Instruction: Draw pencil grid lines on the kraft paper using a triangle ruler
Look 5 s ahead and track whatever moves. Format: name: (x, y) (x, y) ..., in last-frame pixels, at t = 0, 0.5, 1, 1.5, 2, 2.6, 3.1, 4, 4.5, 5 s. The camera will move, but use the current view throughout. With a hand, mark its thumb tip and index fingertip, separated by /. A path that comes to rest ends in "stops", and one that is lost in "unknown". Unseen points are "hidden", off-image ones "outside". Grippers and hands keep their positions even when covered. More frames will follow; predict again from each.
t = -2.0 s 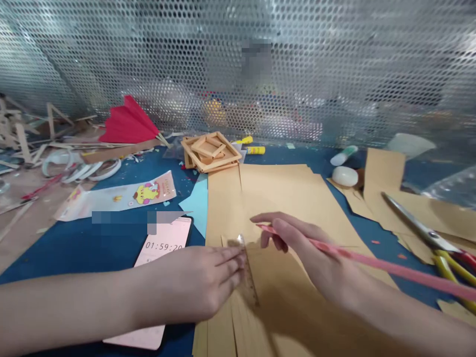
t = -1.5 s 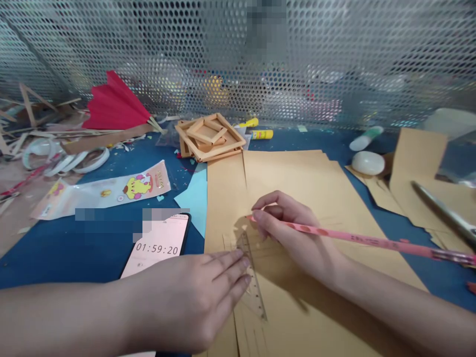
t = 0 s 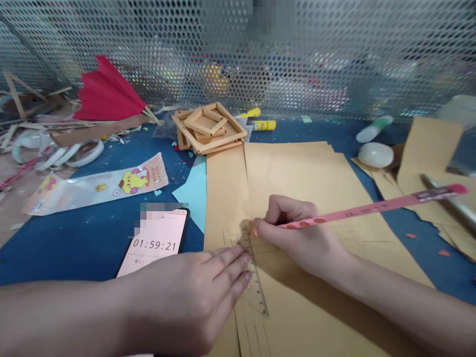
pink pencil: (358, 211) (357, 210) (363, 210) (359, 213) (363, 214) (338, 219) (315, 228) outside outside outside
clear triangle ruler: (248, 274) (248, 274) (250, 279) (253, 284) (253, 284) (251, 283) (251, 283) outside outside outside
left hand: (232, 299)/(255, 279) (231, 300)/(254, 280) (226, 316)/(254, 293) (228, 329)/(255, 297) (230, 336)/(256, 296) (232, 331)/(253, 296) (229, 331)/(251, 297) outside outside outside
right hand: (257, 222)/(282, 229) (259, 224)/(283, 231) (256, 224)/(281, 232) (257, 224)/(283, 232) (257, 228)/(283, 235) (268, 303)/(293, 287) (272, 314)/(292, 294) (292, 311)/(335, 352) (290, 316)/(333, 356) (293, 321)/outside

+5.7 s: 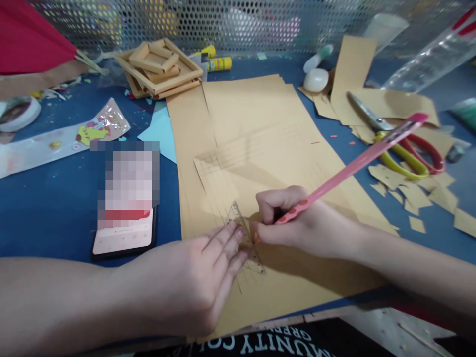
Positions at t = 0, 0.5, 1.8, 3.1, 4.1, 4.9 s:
pink pencil: (338, 178) (332, 186) (382, 217) (379, 263) (392, 235) (334, 173)
clear triangle ruler: (242, 241) (241, 241) (247, 250) (253, 277) (270, 256) (262, 249)
kraft paper sheet with pencil lines: (277, 196) (277, 196) (277, 196) (276, 206) (268, 190) (268, 183)
left hand: (227, 281)/(249, 254) (225, 277)/(250, 251) (230, 306)/(258, 269) (252, 337)/(275, 297) (285, 296)/(300, 265) (293, 296)/(299, 263)
right hand: (258, 230)/(284, 227) (264, 240)/(294, 234) (271, 253)/(301, 256) (305, 243)/(282, 219) (269, 197)/(257, 200) (237, 217)/(263, 215)

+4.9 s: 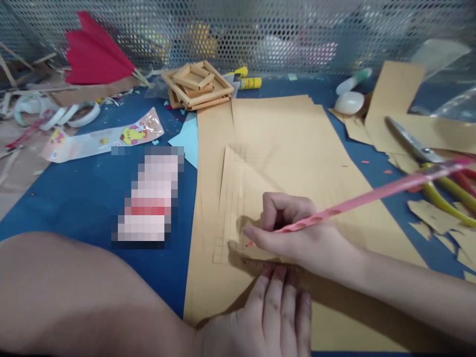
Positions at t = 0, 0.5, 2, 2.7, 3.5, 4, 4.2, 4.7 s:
pink pencil: (361, 201) (349, 208) (349, 211) (363, 194) (377, 244) (377, 249) (380, 249) (382, 248)
clear triangle ruler: (269, 268) (270, 269) (272, 274) (236, 273) (242, 278) stops
left hand: (299, 328)/(309, 292) (301, 328)/(309, 293) (303, 338)/(313, 302) outside/(249, 321) (209, 320)/(248, 301) (213, 312)/(247, 297) stops
right hand: (248, 229)/(276, 231) (253, 243)/(282, 242) (256, 246)/(284, 246) (262, 212)/(298, 224) (267, 234)/(299, 251) (268, 239)/(299, 253) stops

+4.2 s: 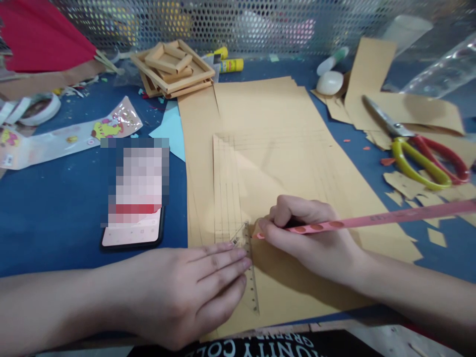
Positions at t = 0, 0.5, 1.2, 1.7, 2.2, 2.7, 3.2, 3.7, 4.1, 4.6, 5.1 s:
pink pencil: (368, 220) (370, 218) (365, 220) (360, 211) (356, 207) (362, 209) (359, 209) (361, 194) (354, 187) (359, 190) (370, 210)
clear triangle ruler: (244, 267) (244, 265) (238, 268) (235, 266) (249, 258) (253, 256) (254, 255) (253, 254) (240, 259) (226, 249) (228, 251)
left hand: (219, 303)/(249, 282) (218, 304)/(249, 283) (211, 319)/(246, 295) (210, 336)/(244, 304) (233, 324)/(262, 288) (239, 319)/(266, 283) (241, 313)/(266, 278) (242, 310)/(267, 276) (228, 336)/(262, 298) (223, 270)/(230, 244) (236, 270)/(239, 234)
right hand: (265, 225)/(295, 235) (264, 226)/(293, 235) (264, 227)/(292, 235) (262, 224)/(294, 232) (254, 216)/(283, 224) (255, 217)/(283, 227) (254, 218)/(282, 227) (260, 220)/(288, 225) (268, 211)/(298, 214) (266, 213)/(297, 220) (262, 234)/(289, 237)

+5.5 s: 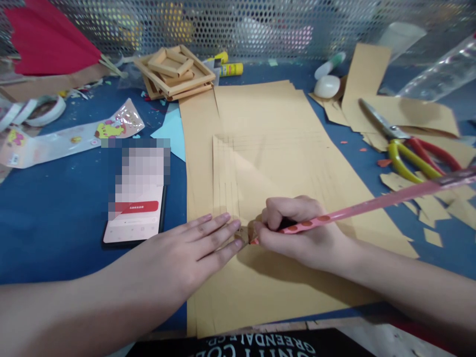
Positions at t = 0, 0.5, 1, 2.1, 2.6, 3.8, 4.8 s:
pink pencil: (364, 207) (362, 205) (362, 204) (424, 172) outside outside (462, 214)
clear triangle ruler: (227, 250) (222, 255) (220, 260) hidden (319, 288) (335, 277) (328, 279)
left hand: (210, 257)/(246, 243) (214, 273)/(247, 246) (213, 274)/(247, 247) unknown
right hand: (259, 232)/(286, 234) (259, 232)/(286, 234) (257, 233)/(283, 234) (324, 163)/(363, 189) (356, 190)/(370, 205) (340, 213)/(350, 214) (335, 218)/(369, 227)

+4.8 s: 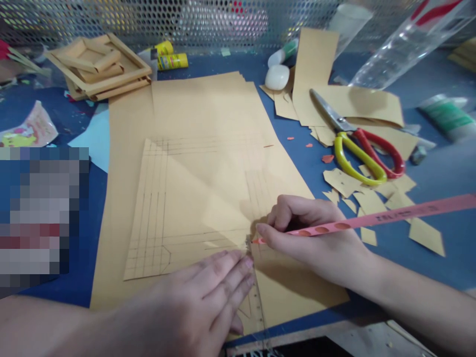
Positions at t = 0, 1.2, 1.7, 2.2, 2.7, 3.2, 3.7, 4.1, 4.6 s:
pink pencil: (364, 221) (373, 218) (378, 215) (357, 216) (360, 215) (350, 214) (352, 215) (356, 218) (364, 218)
clear triangle ruler: (251, 296) (250, 295) (248, 295) (247, 296) (247, 297) (245, 299) (249, 304) (266, 305) (277, 294)
left hand: (233, 322)/(250, 294) (230, 321)/(252, 291) (229, 325)/(251, 292) (237, 324)/(256, 284) (234, 326)/(256, 285) (239, 326)/(256, 284) (236, 327)/(253, 298) (256, 331)/(268, 301) (278, 319)/(275, 288)

